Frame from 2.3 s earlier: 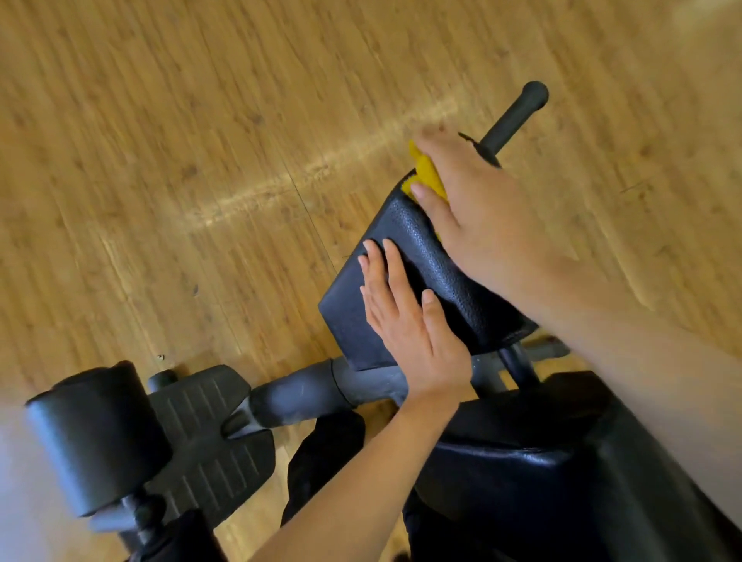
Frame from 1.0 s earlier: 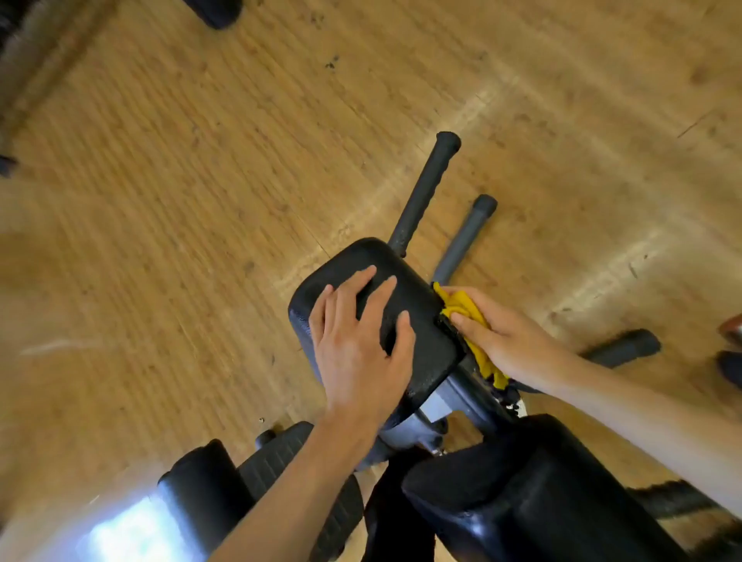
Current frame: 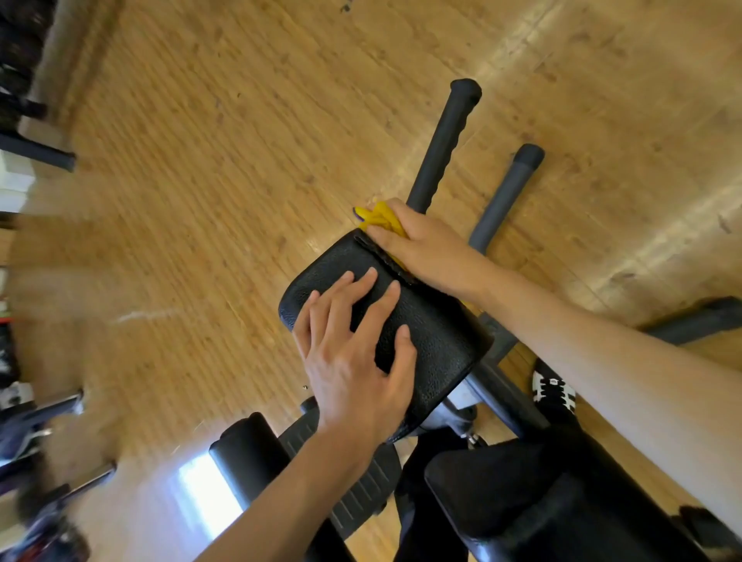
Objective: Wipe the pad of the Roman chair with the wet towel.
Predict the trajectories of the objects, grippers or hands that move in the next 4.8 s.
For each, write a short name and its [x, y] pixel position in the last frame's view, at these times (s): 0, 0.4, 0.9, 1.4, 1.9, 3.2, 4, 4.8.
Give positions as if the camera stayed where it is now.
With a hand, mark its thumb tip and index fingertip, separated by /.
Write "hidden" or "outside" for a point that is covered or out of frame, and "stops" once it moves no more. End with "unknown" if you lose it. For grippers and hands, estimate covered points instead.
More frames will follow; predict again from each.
yellow towel with black trim: [381, 219] [402, 236] [444, 340] [393, 382] [297, 354] [311, 360] [306, 356] [321, 356]
left hand: [395, 319]/[390, 287] [394, 317]/[389, 283] [387, 320]/[380, 288] [302, 371]/[270, 342] [312, 385]/[307, 349] [297, 347]/[291, 338] [320, 372]/[296, 341] [327, 366]/[316, 349]
right hand: [368, 228]/[375, 230] [390, 242]/[390, 249] [437, 358]/[417, 301] [393, 393]/[367, 353] [322, 382]/[303, 367] [322, 320]/[294, 294] [318, 325]/[292, 292] [311, 347]/[289, 294]

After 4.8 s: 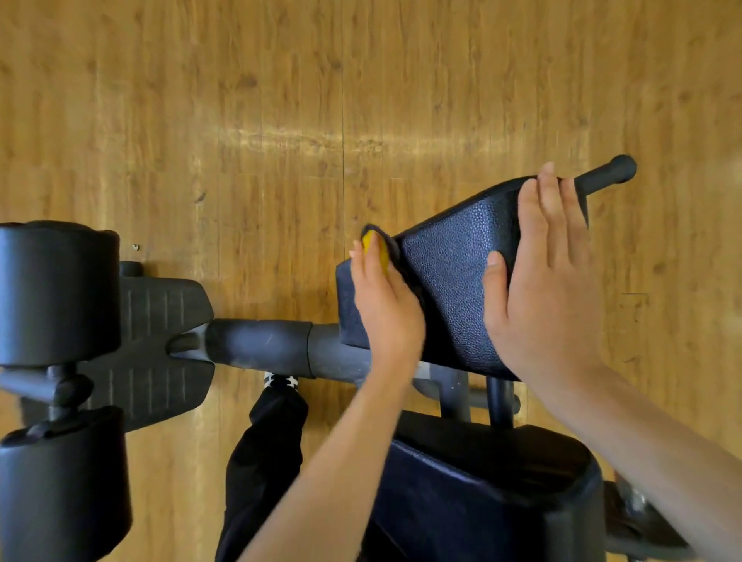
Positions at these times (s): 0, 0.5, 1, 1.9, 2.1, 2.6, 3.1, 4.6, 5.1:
yellow towel with black trim: [378, 249] [361, 266] [459, 213] [345, 294] [342, 295] [332, 295] [429, 265] [471, 259] [464, 300]
left hand: [383, 264]/[370, 237] [365, 280]/[354, 259] [458, 241]/[457, 198] [342, 320]/[346, 289] [346, 317]/[342, 290] [331, 320]/[332, 294] [428, 287]/[428, 248] [450, 279]/[444, 224] [452, 299]/[441, 240]
right hand: [503, 247]/[543, 184] [503, 249]/[542, 184] [507, 249]/[544, 185] [505, 249]/[542, 186] [506, 249]/[541, 187] [507, 249]/[542, 186] [507, 247]/[543, 186] [508, 257]/[526, 201] [471, 283]/[511, 277]

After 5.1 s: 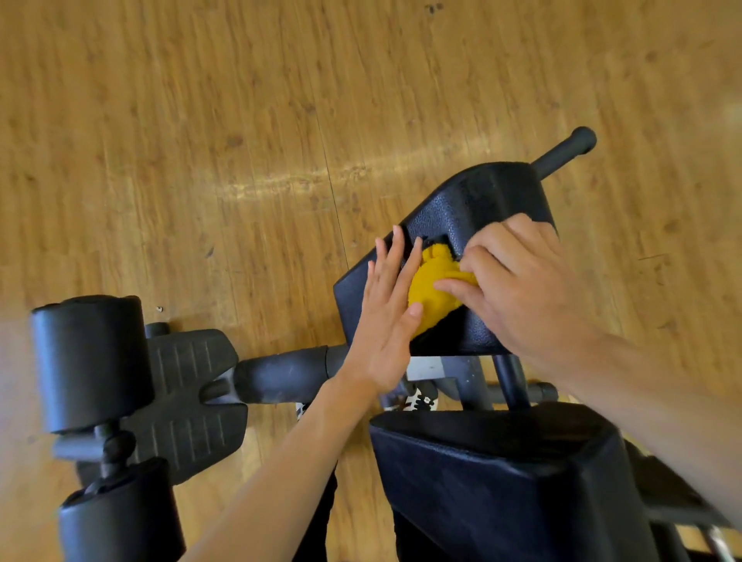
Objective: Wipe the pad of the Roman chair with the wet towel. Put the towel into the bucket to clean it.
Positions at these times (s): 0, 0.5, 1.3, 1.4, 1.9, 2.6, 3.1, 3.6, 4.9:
yellow towel with black trim: [438, 287] [498, 263] [515, 190] [512, 168] [428, 399] outside outside outside outside
left hand: [423, 288]/[411, 239] [440, 276]/[428, 224] [456, 276]/[416, 228] [457, 278]/[419, 227] [282, 532]/[276, 481] outside outside outside outside
right hand: [438, 271]/[476, 258] [465, 268]/[487, 207] [531, 182]/[524, 154] [531, 152]/[520, 144] [422, 388]/[423, 358] outside outside outside outside

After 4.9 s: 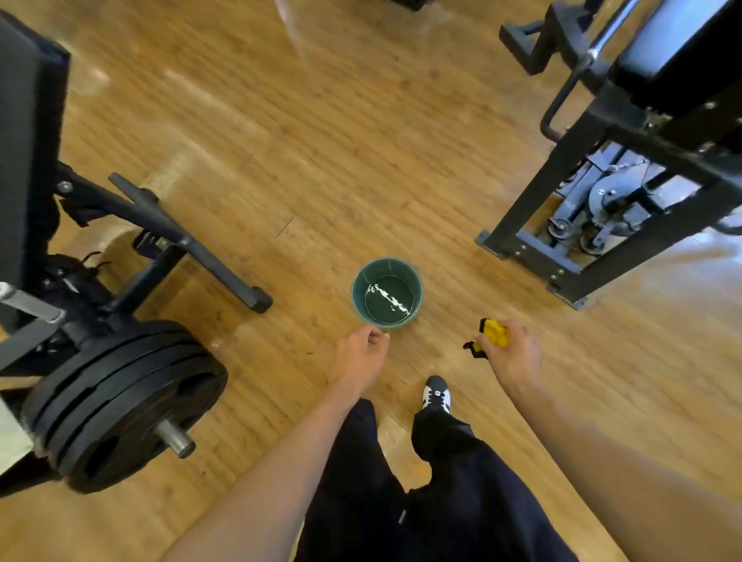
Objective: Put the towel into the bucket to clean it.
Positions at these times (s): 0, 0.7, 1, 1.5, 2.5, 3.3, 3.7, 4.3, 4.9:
yellow towel with black trim: [492, 335] [397, 287] [382, 271] [387, 233] [404, 231] [399, 232] [398, 232] [395, 248] [392, 245]
left hand: [386, 333]/[384, 338] [397, 277]/[391, 276] [385, 262]/[381, 259] [378, 219]/[377, 219] [378, 216]/[377, 210] [371, 221]/[369, 224] [372, 219]/[367, 220] [387, 235]/[384, 231] [390, 240]/[386, 236]
right hand: [476, 332]/[495, 325] [400, 280]/[399, 271] [380, 278]/[381, 271] [393, 240]/[393, 223] [425, 221]/[424, 211] [437, 224]/[437, 217] [436, 220]/[436, 220] [412, 232]/[414, 237] [401, 227]/[404, 225]

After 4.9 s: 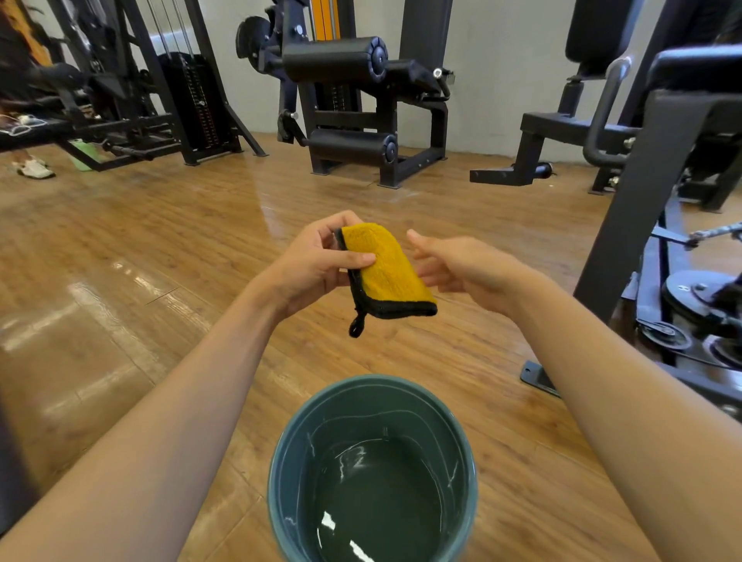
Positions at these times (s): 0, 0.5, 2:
yellow towel with black trim: [383, 276] [393, 296] [446, 420]
left hand: [378, 260]/[367, 246] [390, 264]/[397, 266] [448, 426]/[426, 421]
right hand: [403, 235]/[406, 262] [398, 258]/[402, 256] [458, 424]/[444, 407]

